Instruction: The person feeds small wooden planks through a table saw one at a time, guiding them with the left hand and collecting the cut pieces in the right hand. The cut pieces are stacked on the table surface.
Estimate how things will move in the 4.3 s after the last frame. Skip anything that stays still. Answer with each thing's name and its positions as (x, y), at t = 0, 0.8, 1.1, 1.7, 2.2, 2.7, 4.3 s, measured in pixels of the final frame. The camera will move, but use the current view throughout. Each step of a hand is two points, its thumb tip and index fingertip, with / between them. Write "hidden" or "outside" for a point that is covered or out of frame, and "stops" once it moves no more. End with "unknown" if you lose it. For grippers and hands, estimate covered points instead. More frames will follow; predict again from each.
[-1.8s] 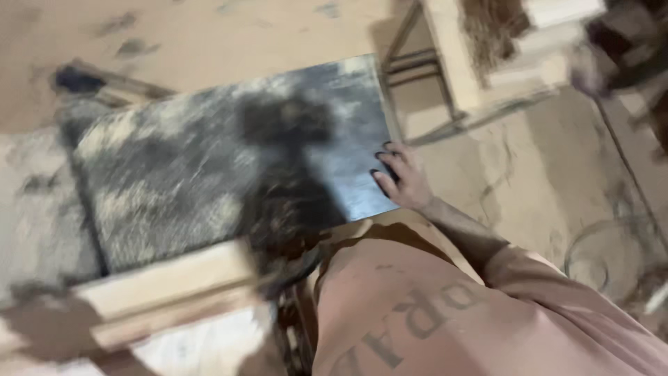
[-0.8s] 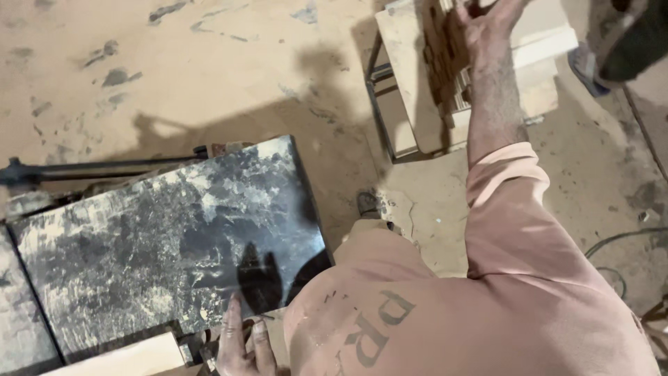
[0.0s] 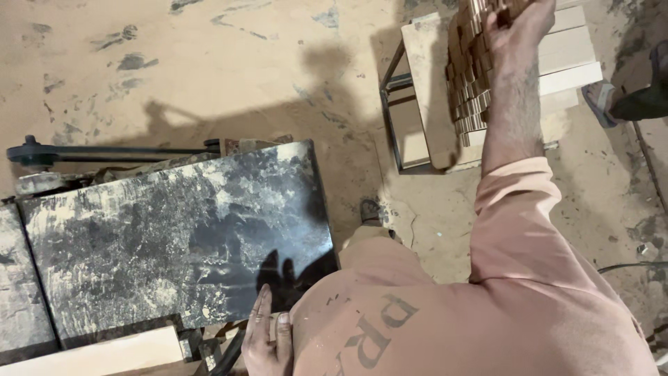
bundle of small wooden planks: (503, 10) (516, 60) (282, 219) (280, 219) (247, 219) (258, 209) (252, 226)
thin pale wooden plank: hidden hidden hidden (209, 310) (170, 363) (183, 344) hidden
left hand: (284, 313)/(266, 290) (283, 295)/(270, 271) (256, 241)/(260, 227) (219, 323)/(218, 309) (176, 371)/(166, 366) (175, 341)/(149, 351) outside
right hand: outside (516, 99)/(490, 91) (325, 246)/(304, 235) (321, 257)/(305, 247) (287, 236)/(265, 196) (304, 227)/(281, 195) (296, 247)/(267, 210)

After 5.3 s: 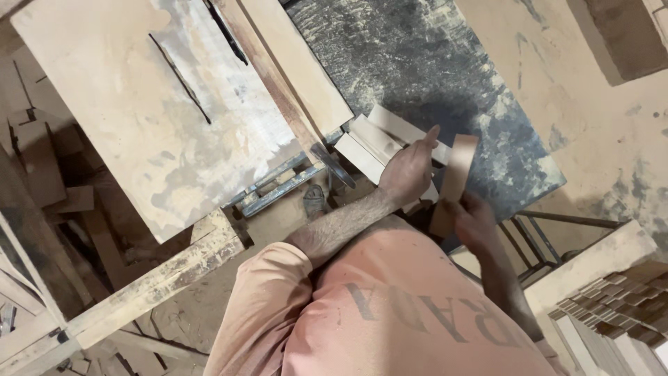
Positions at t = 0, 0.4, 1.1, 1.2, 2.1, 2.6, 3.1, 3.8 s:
bundle of small wooden planks: (391, 151) (390, 145) (392, 140) (387, 144) (421, 147) (440, 164) (495, 151) (482, 153)
thin pale wooden plank: hidden hidden hidden hidden hidden hidden (462, 213) (267, 154)
left hand: (419, 160)/(432, 125) (428, 157)/(435, 127) (400, 196)/(397, 181) (396, 199)/(382, 182) (416, 194)/(408, 169) (425, 193)/(427, 174) (429, 225)/(425, 211) (266, 163)/(241, 153)
right hand: (446, 199)/(445, 193) (452, 156)/(453, 143) (426, 149)/(431, 143) (415, 156)/(415, 155) (422, 184)/(417, 170) (433, 205)/(430, 188) (499, 199)/(529, 166) (474, 198)/(505, 159)

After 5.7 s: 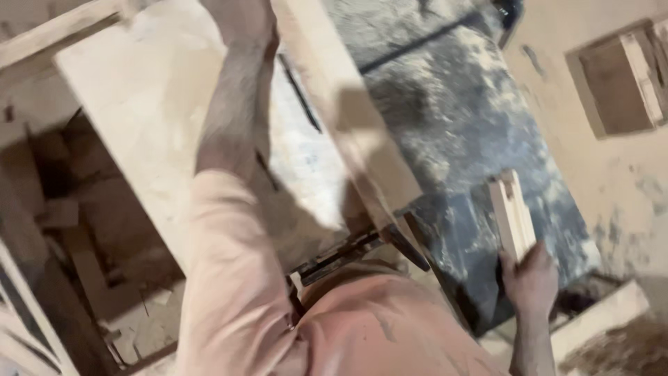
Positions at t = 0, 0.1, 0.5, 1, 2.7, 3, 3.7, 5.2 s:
bundle of small wooden planks: (514, 219) (512, 214) (501, 234) (507, 235) (476, 213) (477, 218) (456, 238) (484, 236)
thin pale wooden plank: hidden hidden hidden (369, 247) hidden (287, 40) hidden hidden
thin pale wooden plank: hidden hidden hidden hidden hidden hidden (371, 199) (290, 74)
right hand: (502, 252)/(532, 249) (500, 250)/(519, 251) (498, 286)/(473, 273) (505, 275)/(514, 259) (483, 246)/(504, 231) (481, 264)/(486, 243) (477, 273)/(483, 251) (491, 263)/(511, 251)

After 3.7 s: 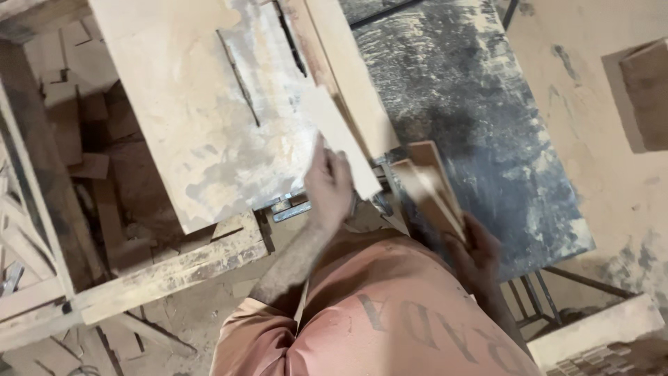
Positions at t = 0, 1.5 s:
bundle of small wooden planks: (431, 198) (466, 206)
thin pale wooden plank: (342, 141) (283, 21)
left hand: (340, 159)/(323, 135) outside
right hand: (447, 235)/(458, 214) (470, 234)/(490, 222)

